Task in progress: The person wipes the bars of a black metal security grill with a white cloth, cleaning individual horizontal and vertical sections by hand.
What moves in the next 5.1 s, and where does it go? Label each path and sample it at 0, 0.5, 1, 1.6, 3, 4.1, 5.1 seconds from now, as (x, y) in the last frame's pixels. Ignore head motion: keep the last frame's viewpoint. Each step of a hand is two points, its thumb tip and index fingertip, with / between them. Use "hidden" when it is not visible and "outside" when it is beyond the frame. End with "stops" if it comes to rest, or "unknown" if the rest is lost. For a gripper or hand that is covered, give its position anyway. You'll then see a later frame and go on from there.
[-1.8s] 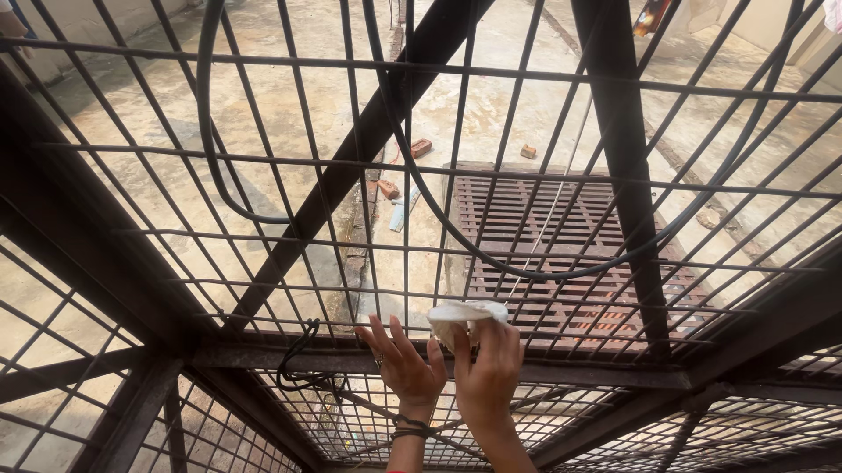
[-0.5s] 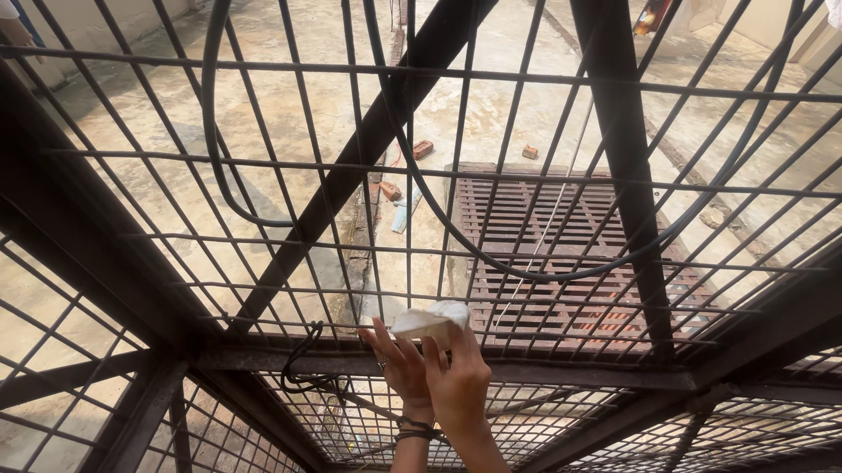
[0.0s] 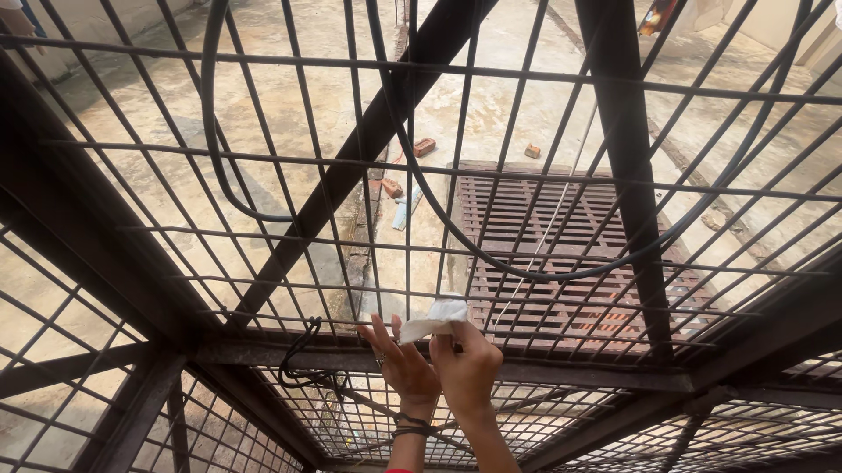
white cloth: (434, 319) (399, 337) (393, 332) (372, 311) (497, 368) (571, 374) (566, 447)
left hand: (430, 336)/(394, 319) (390, 347)/(387, 323) (394, 345)/(404, 320) (403, 352)/(406, 326) (435, 337)/(396, 316) stops
right hand: (439, 330)/(444, 326) (403, 338)/(412, 322) (409, 332)/(419, 330) (385, 318)/(395, 306) (516, 387)/(503, 367) (587, 391)/(577, 380) (569, 425)/(558, 407)

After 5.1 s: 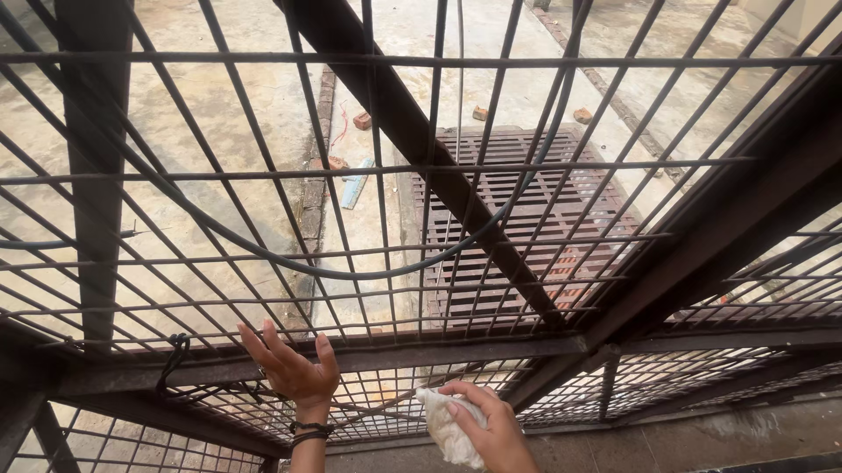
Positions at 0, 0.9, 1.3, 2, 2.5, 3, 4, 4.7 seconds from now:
white cloth: (451, 426) (400, 394) (569, 358) (545, 338) (572, 278) (564, 326) (496, 305) (503, 293)
right hand: (454, 404)/(447, 387) (385, 395)/(376, 385) (572, 362)/(590, 329) (590, 355)/(568, 323) (554, 309)/(555, 273) (584, 357)/(573, 333) (494, 323)/(484, 305) (488, 313)/(491, 278)

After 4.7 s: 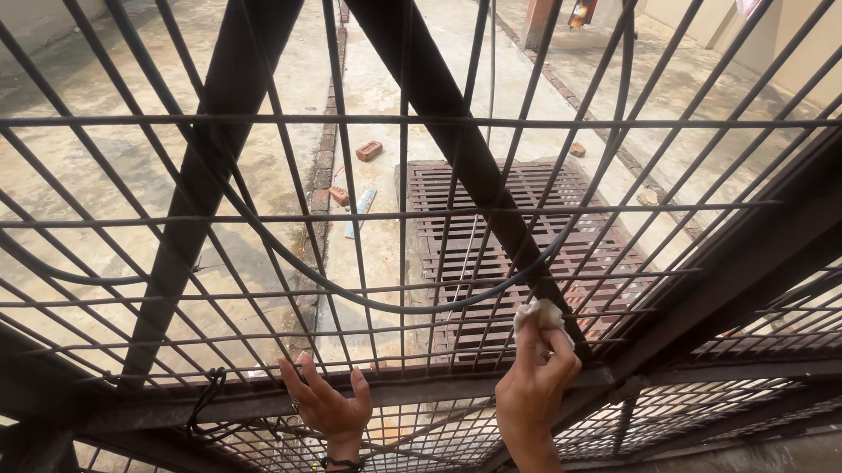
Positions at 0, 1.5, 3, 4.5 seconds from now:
white cloth: (539, 319) (534, 315) (482, 390) (439, 359)
right hand: (524, 339)/(528, 305) (518, 342)/(550, 299) (485, 408)/(515, 359) (428, 382)/(441, 332)

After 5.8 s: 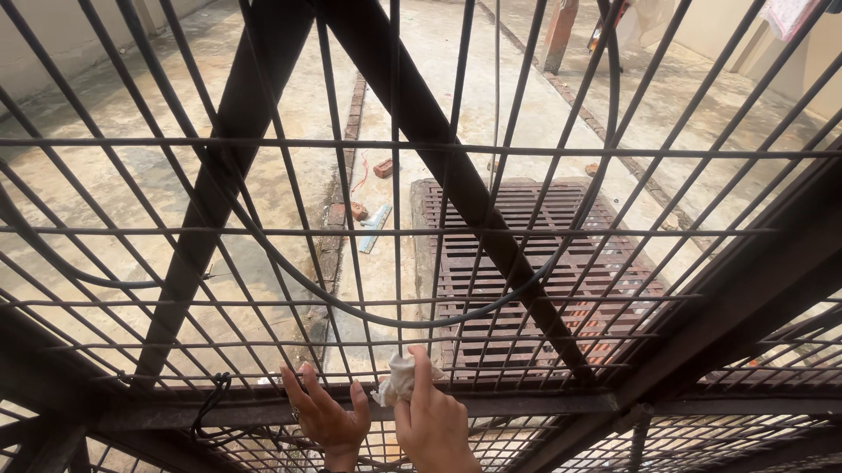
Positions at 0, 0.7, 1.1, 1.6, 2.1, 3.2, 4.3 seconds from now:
white cloth: (401, 377) (406, 406) (475, 399) (461, 402) (401, 404) (552, 405) (427, 434)
left hand: (352, 381)/(303, 367) (352, 382)/(306, 365) (351, 382)/(307, 366) (352, 382)/(308, 365) (349, 384)/(307, 366) (351, 383)/(307, 367) (428, 445)/(412, 413)
right hand: (402, 398)/(416, 348) (418, 426)/(419, 370) (481, 416)/(490, 376) (469, 429)/(452, 407) (392, 432)/(380, 420) (559, 425)/(560, 397) (451, 455)/(440, 425)

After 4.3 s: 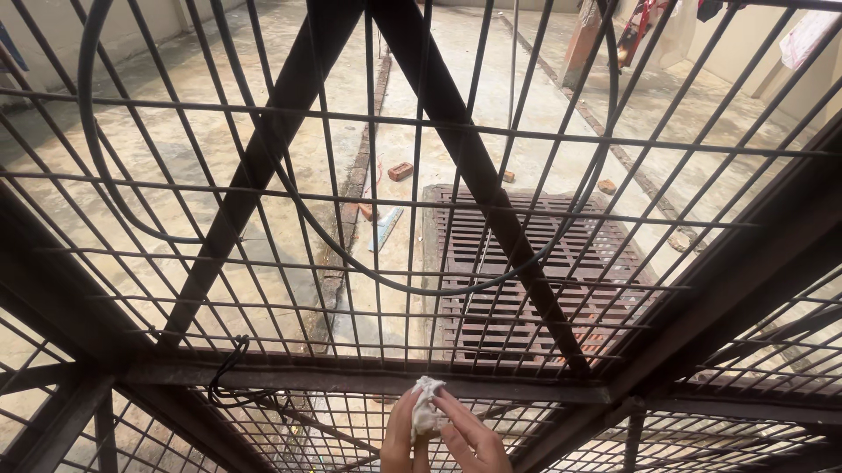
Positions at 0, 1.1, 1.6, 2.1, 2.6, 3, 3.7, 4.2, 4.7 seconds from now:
white cloth: (426, 407) (289, 370) (301, 373) (374, 378) (425, 381) (424, 388) (415, 373) (431, 381) (523, 362)
left hand: (427, 418)/(414, 388) (293, 388)/(273, 368) (307, 391)/(297, 378) (372, 400)/(368, 379) (419, 402)/(417, 382) (425, 399)/(426, 384) (402, 384)/(401, 371) (430, 404)/(425, 388) (436, 392)/(433, 359)
right hand: (448, 427)/(439, 401) (544, 328)/(578, 308) (544, 329)/(575, 309) (545, 329)/(575, 308) (545, 331)/(575, 310) (545, 331)/(577, 311) (545, 333)/(578, 311) (535, 343)/(580, 317) (523, 379)/(535, 354)

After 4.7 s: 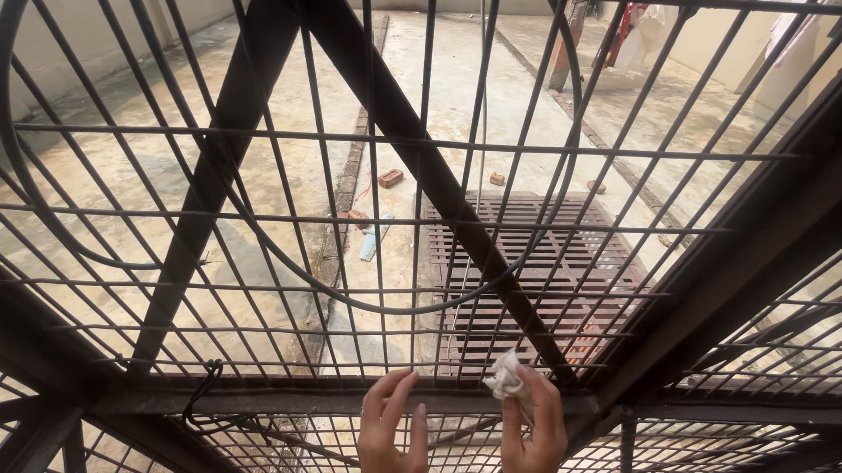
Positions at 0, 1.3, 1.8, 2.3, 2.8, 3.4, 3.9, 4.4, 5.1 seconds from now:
white cloth: (507, 378) (475, 328) (455, 361) (443, 358) (433, 359) (421, 383) (430, 410) (473, 360) (456, 401)
left hand: (418, 412)/(414, 378) (360, 319)/(310, 296) stops
right hand: (507, 396)/(518, 369) (459, 346)/(453, 332) (473, 387)/(449, 375) (449, 378)/(433, 361) (446, 382)/(432, 369) (418, 403)/(408, 388) (450, 425)/(419, 411) (475, 378)/(462, 360) (479, 412)/(458, 393)

